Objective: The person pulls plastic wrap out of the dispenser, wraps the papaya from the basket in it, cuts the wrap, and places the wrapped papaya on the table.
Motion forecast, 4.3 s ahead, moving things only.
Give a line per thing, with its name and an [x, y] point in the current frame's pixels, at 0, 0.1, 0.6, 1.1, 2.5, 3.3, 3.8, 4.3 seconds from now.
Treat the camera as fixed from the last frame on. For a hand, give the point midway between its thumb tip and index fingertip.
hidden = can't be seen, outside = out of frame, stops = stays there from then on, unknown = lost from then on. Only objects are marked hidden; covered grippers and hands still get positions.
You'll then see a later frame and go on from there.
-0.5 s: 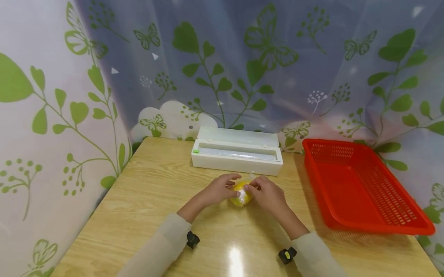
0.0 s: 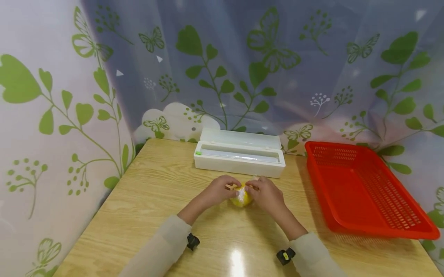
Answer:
left hand: [240, 187] [238, 187] [236, 185] [244, 182] [251, 183] [250, 183] stops
right hand: [244, 185] [245, 185] [250, 189] [252, 194] [250, 223] [250, 212] [249, 198] [248, 194]

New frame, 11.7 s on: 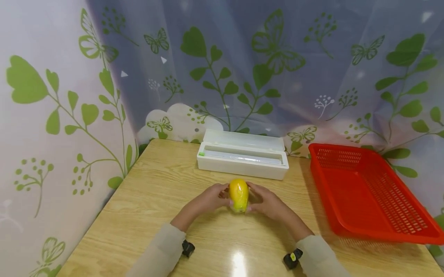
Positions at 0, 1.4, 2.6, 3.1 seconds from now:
yellow papaya in plastic wrap: [239, 195] [246, 197] stops
left hand: [234, 192] [242, 188] stops

